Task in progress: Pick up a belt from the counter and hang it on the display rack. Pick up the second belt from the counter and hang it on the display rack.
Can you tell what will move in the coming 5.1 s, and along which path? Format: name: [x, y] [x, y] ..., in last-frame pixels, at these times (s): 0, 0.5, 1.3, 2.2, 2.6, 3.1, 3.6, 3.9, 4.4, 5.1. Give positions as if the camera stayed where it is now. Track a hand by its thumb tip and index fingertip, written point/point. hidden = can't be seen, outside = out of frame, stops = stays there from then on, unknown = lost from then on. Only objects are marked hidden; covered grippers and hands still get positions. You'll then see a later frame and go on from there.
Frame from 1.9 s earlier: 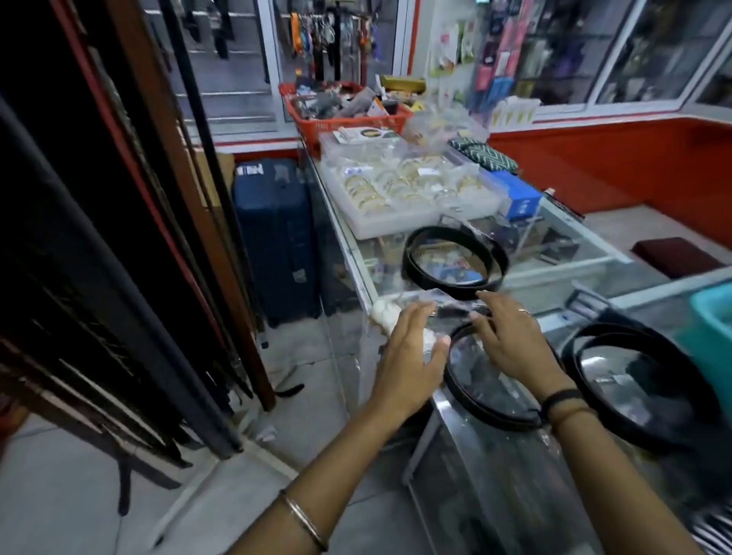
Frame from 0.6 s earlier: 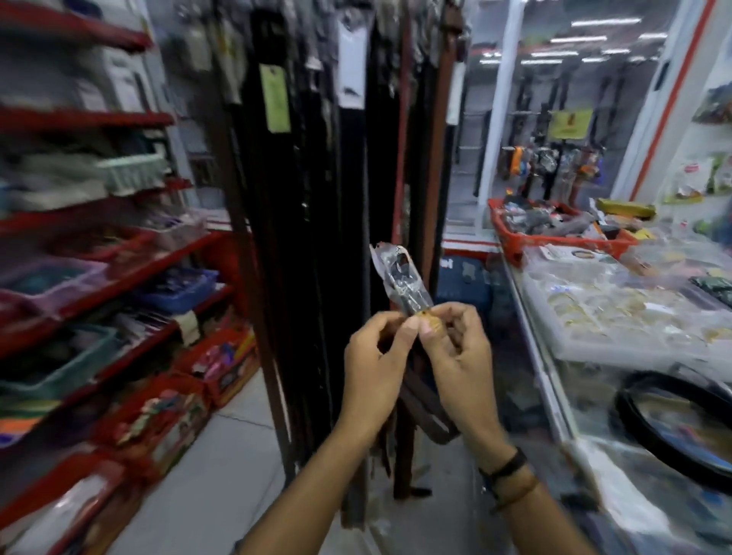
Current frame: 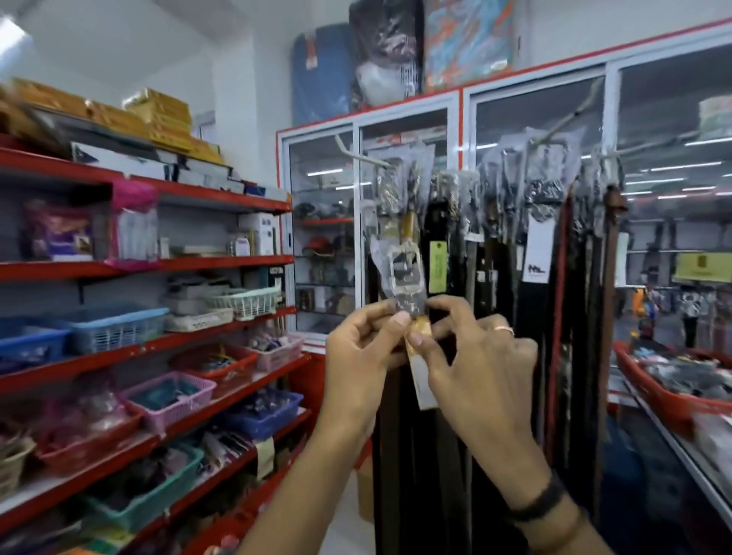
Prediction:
dark brown belt with yellow-white tag: [419, 429] [357, 361] [344, 333] hidden hidden hidden hidden hidden hidden [395, 318]
black belt with yellow tag: outside outside outside outside outside outside outside outside outside [628, 385]
left hand: [406, 314]/[402, 302] [352, 208]/[345, 170] [356, 211]/[357, 189] outside outside outside outside outside outside [627, 209]/[607, 147]
right hand: [409, 331]/[426, 298] [358, 223]/[363, 188] [365, 218]/[366, 190] outside outside outside outside outside outside [638, 237]/[681, 184]

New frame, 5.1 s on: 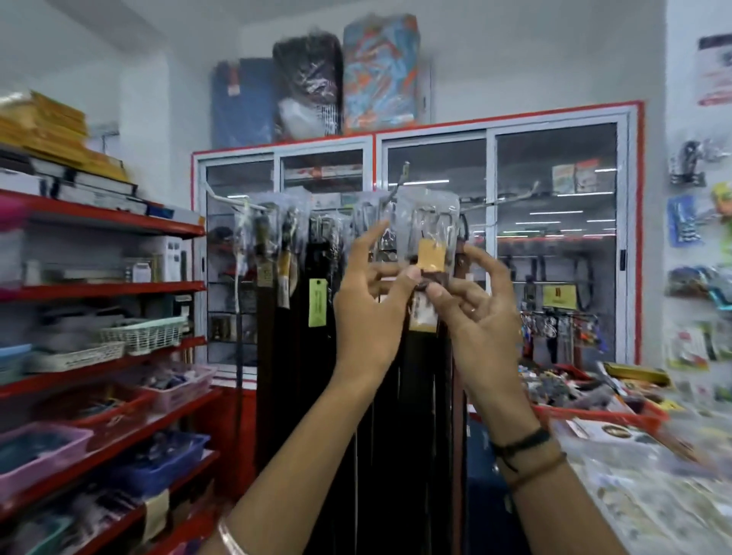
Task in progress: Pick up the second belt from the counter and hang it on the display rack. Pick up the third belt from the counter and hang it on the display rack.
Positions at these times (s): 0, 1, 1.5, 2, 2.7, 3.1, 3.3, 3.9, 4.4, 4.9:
black belt with yellow tag: [426, 406] [396, 372] [392, 422] [392, 422] [392, 422] [392, 422] [392, 422] [392, 422] hidden hidden
black belt with white tag: hidden hidden hidden hidden hidden outside outside [491, 538] [421, 388] [408, 372]
left hand: [417, 265]/[397, 218] [388, 236]/[382, 201] [491, 388]/[497, 379] outside outside outside outside [480, 383]/[488, 385] [410, 222]/[406, 176] [394, 209]/[394, 178]
right hand: [428, 286]/[455, 247] [398, 250]/[410, 238] [526, 395]/[523, 371] outside outside outside outside [476, 424]/[507, 395] [413, 262]/[441, 219] [402, 242]/[428, 206]

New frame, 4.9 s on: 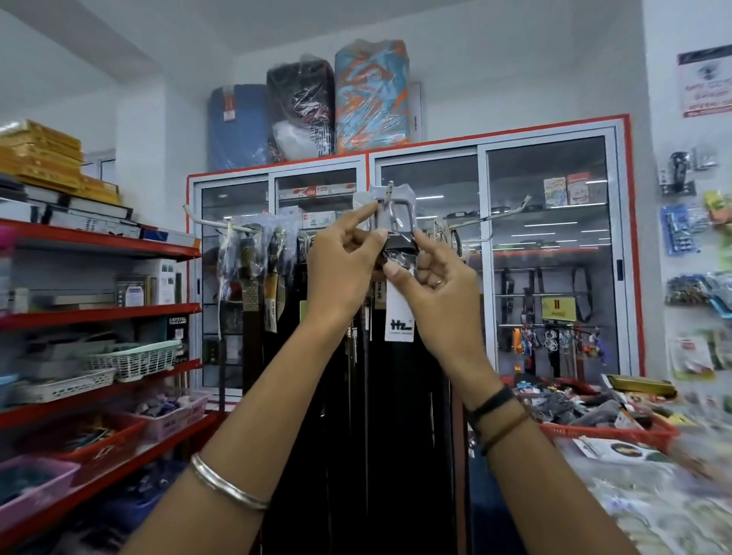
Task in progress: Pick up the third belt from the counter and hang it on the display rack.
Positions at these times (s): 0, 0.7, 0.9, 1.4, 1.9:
black belt with white tag: [400, 400] [392, 419] [387, 409] stops
left hand: [380, 227]/[379, 196] [365, 285]/[368, 237] [357, 294]/[361, 251] [203, 302]/[202, 265] [245, 314]/[240, 273]
right hand: [389, 262]/[415, 223] [394, 283]/[398, 249] [393, 284]/[399, 256] [224, 366]/[231, 320] [265, 368]/[264, 327]

